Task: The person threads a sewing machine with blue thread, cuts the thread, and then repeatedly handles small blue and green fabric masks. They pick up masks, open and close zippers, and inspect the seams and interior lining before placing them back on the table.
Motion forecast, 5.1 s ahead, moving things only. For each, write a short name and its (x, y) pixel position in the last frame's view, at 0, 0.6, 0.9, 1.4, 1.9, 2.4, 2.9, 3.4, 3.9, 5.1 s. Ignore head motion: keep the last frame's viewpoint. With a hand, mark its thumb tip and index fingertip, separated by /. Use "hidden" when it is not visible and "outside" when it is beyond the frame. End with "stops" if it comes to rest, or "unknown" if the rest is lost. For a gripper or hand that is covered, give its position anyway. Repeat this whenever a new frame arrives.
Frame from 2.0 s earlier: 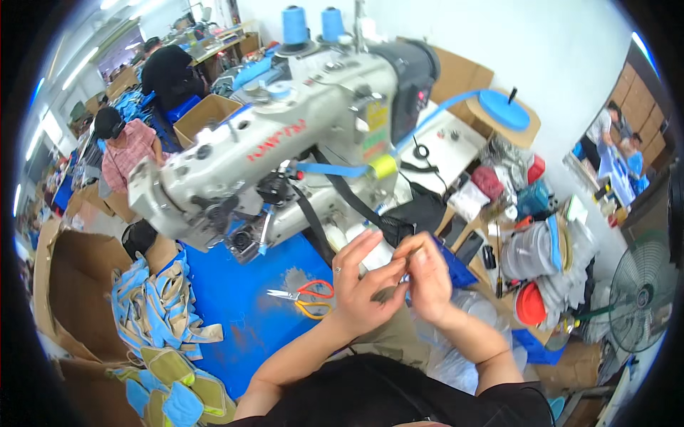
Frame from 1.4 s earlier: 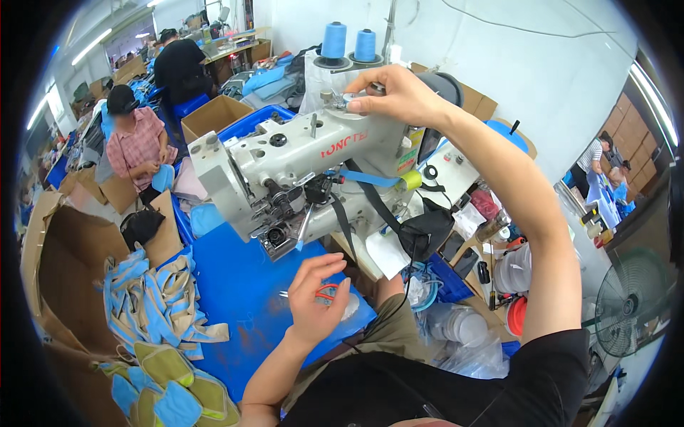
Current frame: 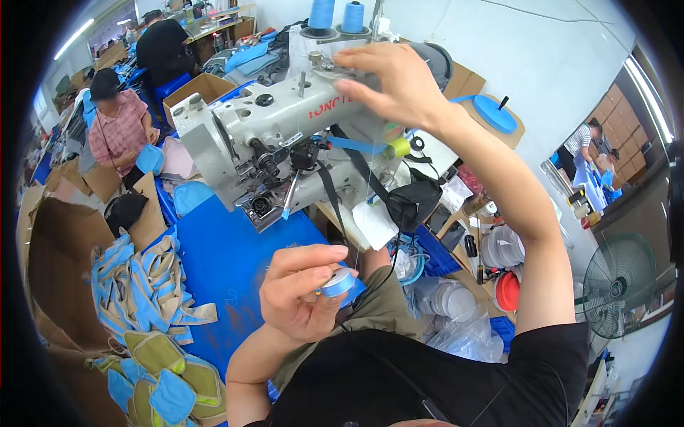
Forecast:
metal bobbin of blue thread: (337, 283) (332, 332) (341, 325) (351, 303) (337, 288) (326, 284) (318, 284) (332, 274) (323, 263) (191, 426)
left hand: (344, 288)/(321, 269) (334, 334)/(327, 323) (338, 327)/(335, 322) (352, 309)/(352, 294) (339, 294)/(339, 280) (327, 288)/(326, 274) (318, 283)/(319, 270) (331, 274)/(331, 260) (325, 267)/(326, 250) outside/(185, 409)
right hand: (351, 79)/(347, 56) (372, 53)/(376, 52) (366, 43)/(369, 41) (362, 47)/(369, 45) (354, 46)/(363, 46) (354, 45)/(364, 43) (345, 47)/(353, 46) (360, 47)/(372, 46) (320, 51)/(334, 51) (390, 174)/(386, 164)

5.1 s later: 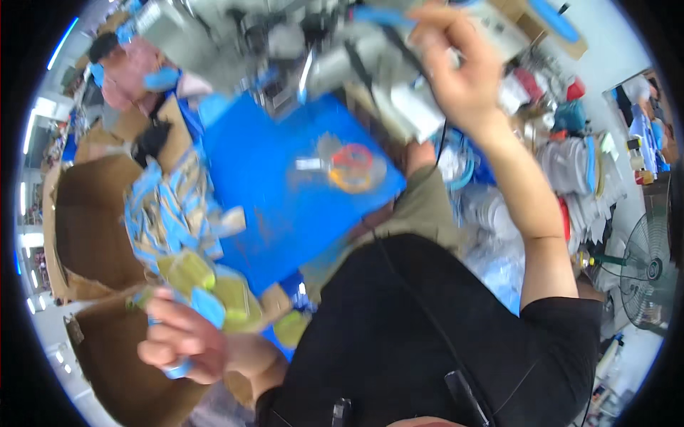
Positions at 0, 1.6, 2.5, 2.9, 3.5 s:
scissors with red and yellow handles: (340, 167) (383, 121) (317, 166) stops
metal bobbin of blue thread: (176, 368) hidden (265, 95) stops
right hand: (422, 37)/(415, 24) (371, 127)/(366, 96) (284, 101)/(282, 94) (281, 99)/(274, 92) (310, 124)/(307, 121)

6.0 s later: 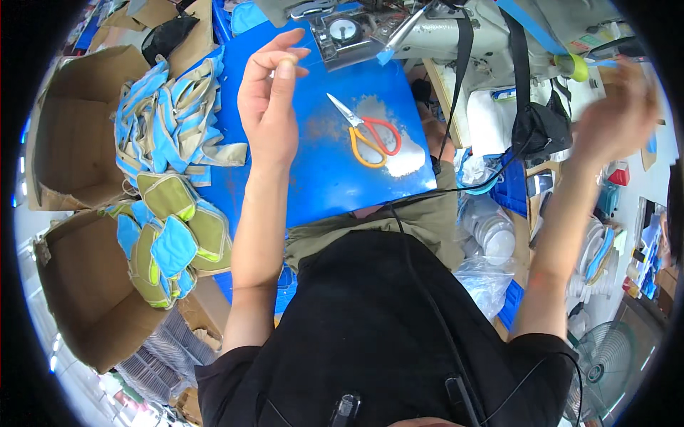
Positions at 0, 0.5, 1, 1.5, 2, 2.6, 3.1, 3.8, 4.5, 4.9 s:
metal binding tape guide: (404, 31) (404, 31) (404, 31) (404, 31) (404, 31) (404, 31) (404, 31) (404, 31) (406, 29) (366, 33)
left hand: (287, 61)/(295, 55) (296, 39)/(305, 34) (323, 41)/(312, 28) (311, 62)/(310, 60) (300, 65)/(297, 62) (296, 72)/(291, 68) (292, 158)/(294, 154) (294, 153)/(295, 152) (316, 72)/(289, 32) (380, 45)/(341, 20)

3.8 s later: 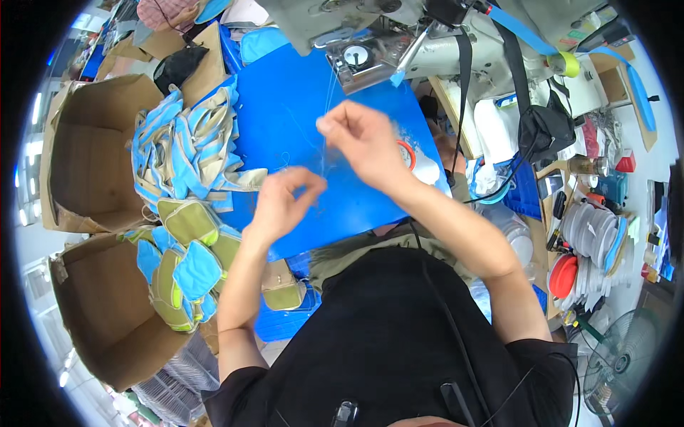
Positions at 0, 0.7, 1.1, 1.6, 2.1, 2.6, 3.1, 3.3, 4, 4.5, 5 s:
scissors with red and yellow handles: (403, 153) (403, 153) (403, 153) (381, 159) (409, 165) (411, 159) (409, 160) (414, 155) (387, 156) (371, 160) (366, 159)
metal binding tape guide: (413, 51) (411, 52) (376, 59) (371, 56) stops
left hand: (316, 176)/(317, 175) (331, 98)/(301, 61) (387, 68)/(348, 47) (363, 70)/(324, 54) (345, 77)/(333, 72) (344, 73)/(341, 72) (343, 73)/(342, 73) (343, 73)/(343, 73) (343, 68)/(337, 65) stops
right hand: (325, 129)/(329, 136) (413, 50)/(405, 85) (405, 79)/(385, 91) (397, 174)/(397, 140) (406, 186)/(388, 129) (422, 172)/(396, 119) (425, 172)/(393, 119) (431, 167)/(400, 115) (380, 167)/(380, 116) (360, 172)/(371, 117) (359, 168)/(366, 115)

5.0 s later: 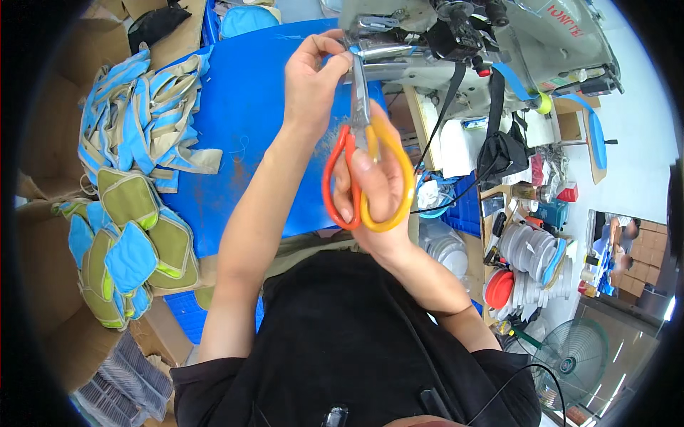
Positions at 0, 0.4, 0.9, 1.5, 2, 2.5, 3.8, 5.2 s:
scissors with red and yellow handles: (364, 147) (362, 144) (375, 148) (362, 187) (350, 157) stops
blue and beige zippered fabric loop: hidden hidden hidden hidden hidden (131, 126) (295, 182) (309, 197)
left hand: (350, 55)/(343, 54) (346, 54)/(340, 54) (350, 53)/(343, 52) (363, 351)/(378, 320) (237, 198)/(230, 185) (119, 106)/(124, 106) (242, 125)/(263, 115) (288, 175)/(298, 157)
right hand: (359, 155)/(367, 106) (355, 152)/(366, 108) (377, 148)/(371, 107) (360, 199)/(365, 166) (357, 184)/(355, 161) (331, 213)/(328, 193) (332, 237)/(327, 230) (319, 216)/(321, 209)

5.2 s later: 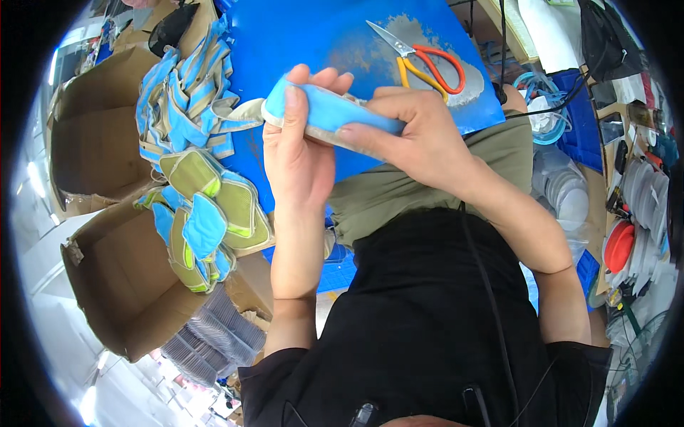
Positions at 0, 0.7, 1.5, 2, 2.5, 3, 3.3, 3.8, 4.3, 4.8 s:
blue and beige zippered fabric loop: (331, 115) (318, 104) (347, 110) (310, 149) (332, 177) (307, 149) (318, 144) (292, 153) (290, 148) (296, 157)
green mesh fabric panel: (192, 174) (192, 174) (192, 174) (174, 214) (193, 122) (294, 89) (294, 52) (322, 68) (313, 80) (320, 94)
left hand: (285, 95)/(301, 70) (328, 106)/(278, 54) (262, 195)/(253, 183) (163, 239)/(159, 236) (148, 177)/(150, 170) (226, 127)/(207, 117) (280, 94)/(316, 84) (268, 128)/(262, 134) (246, 111)/(234, 115) (258, 131)/(238, 147)
right hand: (348, 139)/(362, 130) (354, 120)/(358, 113) (376, 108)/(387, 106) (352, 163)/(337, 162) (370, 213)/(353, 216) (333, 119)/(314, 113) (331, 122)/(317, 113) (341, 120)/(345, 107) (340, 125)/(346, 116) (343, 134)/(363, 125)

